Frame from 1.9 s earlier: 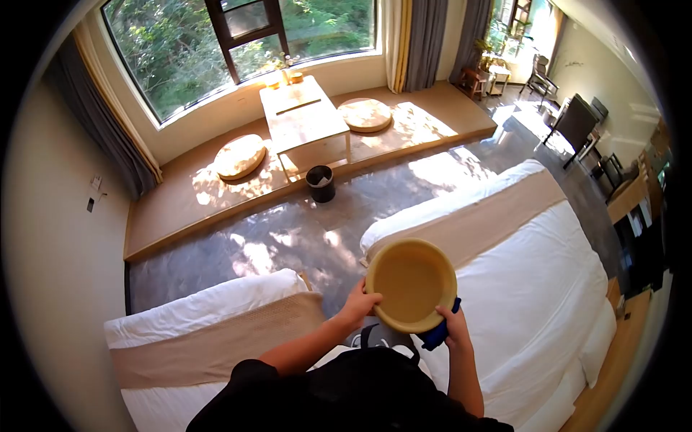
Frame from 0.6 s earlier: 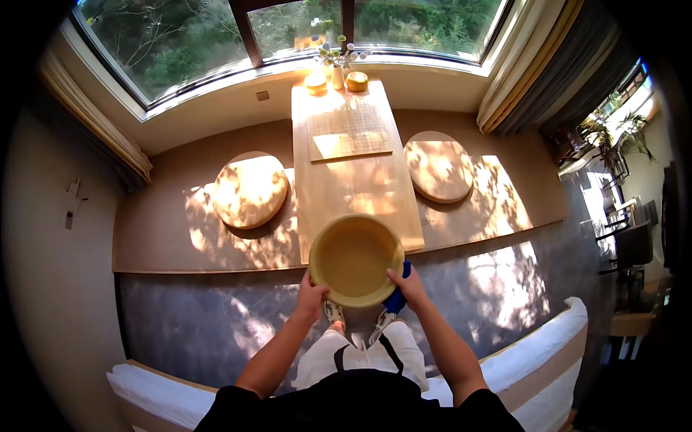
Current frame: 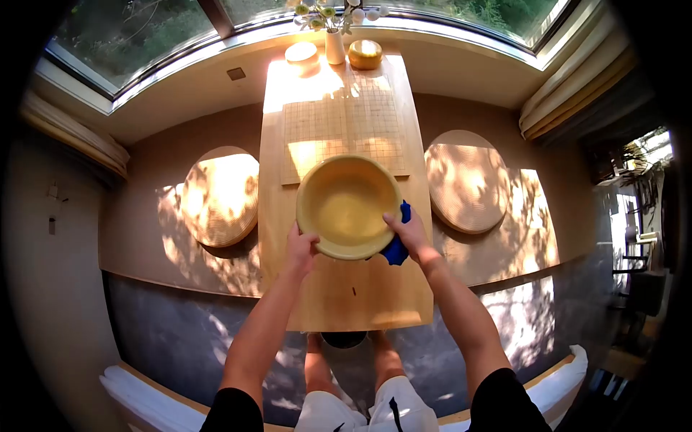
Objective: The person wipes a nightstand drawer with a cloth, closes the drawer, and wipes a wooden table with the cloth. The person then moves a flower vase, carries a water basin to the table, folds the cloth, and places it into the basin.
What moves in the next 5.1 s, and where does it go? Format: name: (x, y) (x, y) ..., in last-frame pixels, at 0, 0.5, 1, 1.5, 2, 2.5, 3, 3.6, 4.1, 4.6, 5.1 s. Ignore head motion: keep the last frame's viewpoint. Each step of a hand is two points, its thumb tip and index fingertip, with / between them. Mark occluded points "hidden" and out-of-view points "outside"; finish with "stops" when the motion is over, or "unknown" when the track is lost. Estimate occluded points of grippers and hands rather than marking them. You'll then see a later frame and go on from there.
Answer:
yellow plastic basin: (349, 207) (358, 159) stops
bright blue cloth: (397, 244) (393, 193) (400, 200) (358, 235) (371, 250) (340, 231) (341, 219) (332, 218) (307, 206) (340, 211) (391, 218)
folded gray cloth: hidden hidden (389, 202) (342, 232) (302, 162) stops
left hand: (317, 238)/(312, 216) (329, 178)/(327, 163) (320, 178)/(321, 176) (342, 224)/(345, 222) (285, 165)/(276, 159) (329, 226)/(331, 222) (316, 218)/(312, 217) (334, 217)/(326, 198) (303, 205)/(292, 188) (335, 209)/(325, 191) (398, 219)/(390, 199)
right hand: (385, 214)/(391, 206) (386, 164)/(392, 163) (408, 180)/(405, 181) (365, 221)/(361, 222) (376, 243)/(375, 236) (356, 224)/(355, 218) (357, 213)/(362, 207) (339, 218)/(346, 202) (309, 204)/(315, 186) (344, 207)/(349, 191) (403, 215)/(412, 199)

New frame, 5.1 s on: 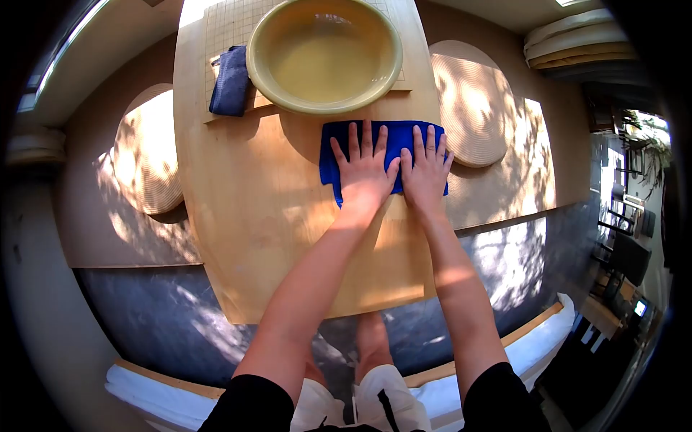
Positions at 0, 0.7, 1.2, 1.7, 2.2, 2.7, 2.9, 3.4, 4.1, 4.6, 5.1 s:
bright blue cloth: (384, 158) (257, 167) (231, 182) (325, 187) (386, 191) (270, 203) (244, 216) (294, 229) (392, 248) (288, 272) (250, 282)
left hand: (396, 160)/(382, 128) (251, 166)/(234, 139) (223, 184)/(198, 162) (321, 189)/(294, 161) (394, 195)/(378, 163) (264, 207)/(241, 181) (233, 224)/(214, 200) (284, 234)/(258, 209) (399, 256)/(387, 226) (287, 277)/(265, 251) (238, 292)/(218, 274)
right hand: (404, 152)/(417, 129) (261, 162)/(276, 131) (227, 184)/(231, 152) (334, 187)/(341, 157) (401, 190)/(416, 166) (271, 205)/(280, 175) (238, 221)/(244, 193) (296, 236)/(301, 209) (405, 247)/(421, 226) (295, 273)/(304, 249) (243, 292)/(244, 269)

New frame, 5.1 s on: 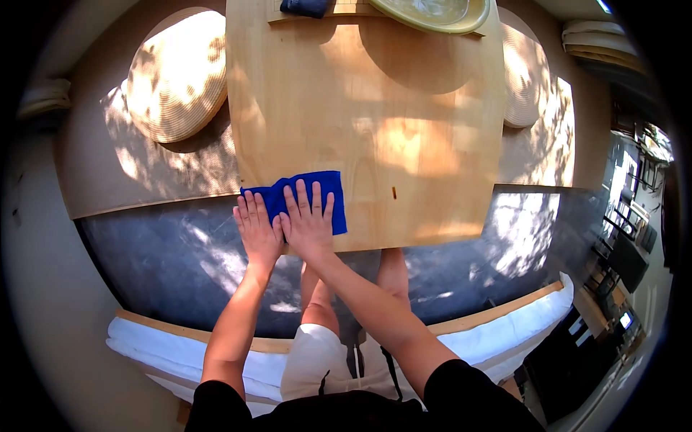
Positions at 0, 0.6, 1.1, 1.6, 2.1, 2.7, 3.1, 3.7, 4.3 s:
bright blue cloth: (294, 204) (432, 216) (418, 218) (311, 224) (312, 155) (308, 126) (306, 107) (339, 191) (340, 166)
left hand: (277, 217)/(256, 194) (435, 229)/(427, 201) (418, 230)/(414, 202) (306, 235)/(291, 212) (303, 160)/(280, 130) (254, 119)/(229, 94) (232, 145)/(231, 134) (292, 211)/(290, 185) (266, 149)/(254, 143)
right hand: (285, 215)/(291, 188) (440, 219)/(455, 199) (425, 224)/(443, 203) (313, 236)/(315, 210) (318, 156)/(328, 124) (364, 111)/(379, 79) (397, 122)/(398, 110) (389, 181)/(391, 157) (410, 133)/(413, 120)

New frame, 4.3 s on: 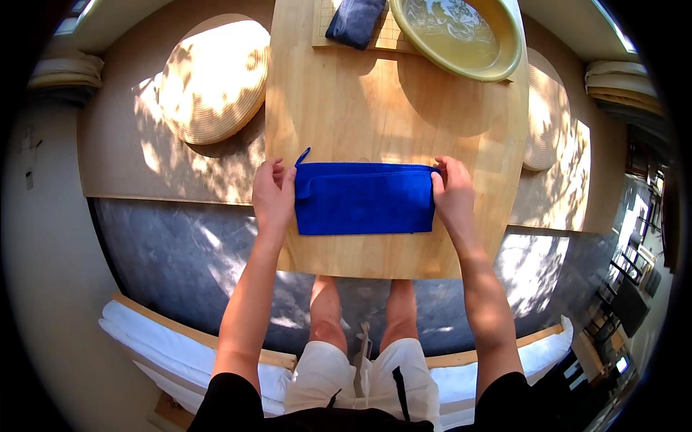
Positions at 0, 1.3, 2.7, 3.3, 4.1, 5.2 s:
yellow plastic basin: (456, 30) (456, 30) (456, 30) (456, 30) (456, 30) (431, 170)
bright blue cloth: (364, 198) (379, 166) (373, 173) (342, 171) (469, 28) (443, 173)
left hand: (296, 171)/(284, 164) (302, 170)/(298, 164) (324, 168)/(307, 165) (326, 177)/(317, 160) (431, 5)/outside (383, 204)/(360, 166)
right hand: (434, 174)/(438, 161) (446, 180)/(447, 163) (429, 180)/(438, 179) (380, 167)/(396, 159) (495, 33)/(503, 28) (478, 206)/(477, 192)

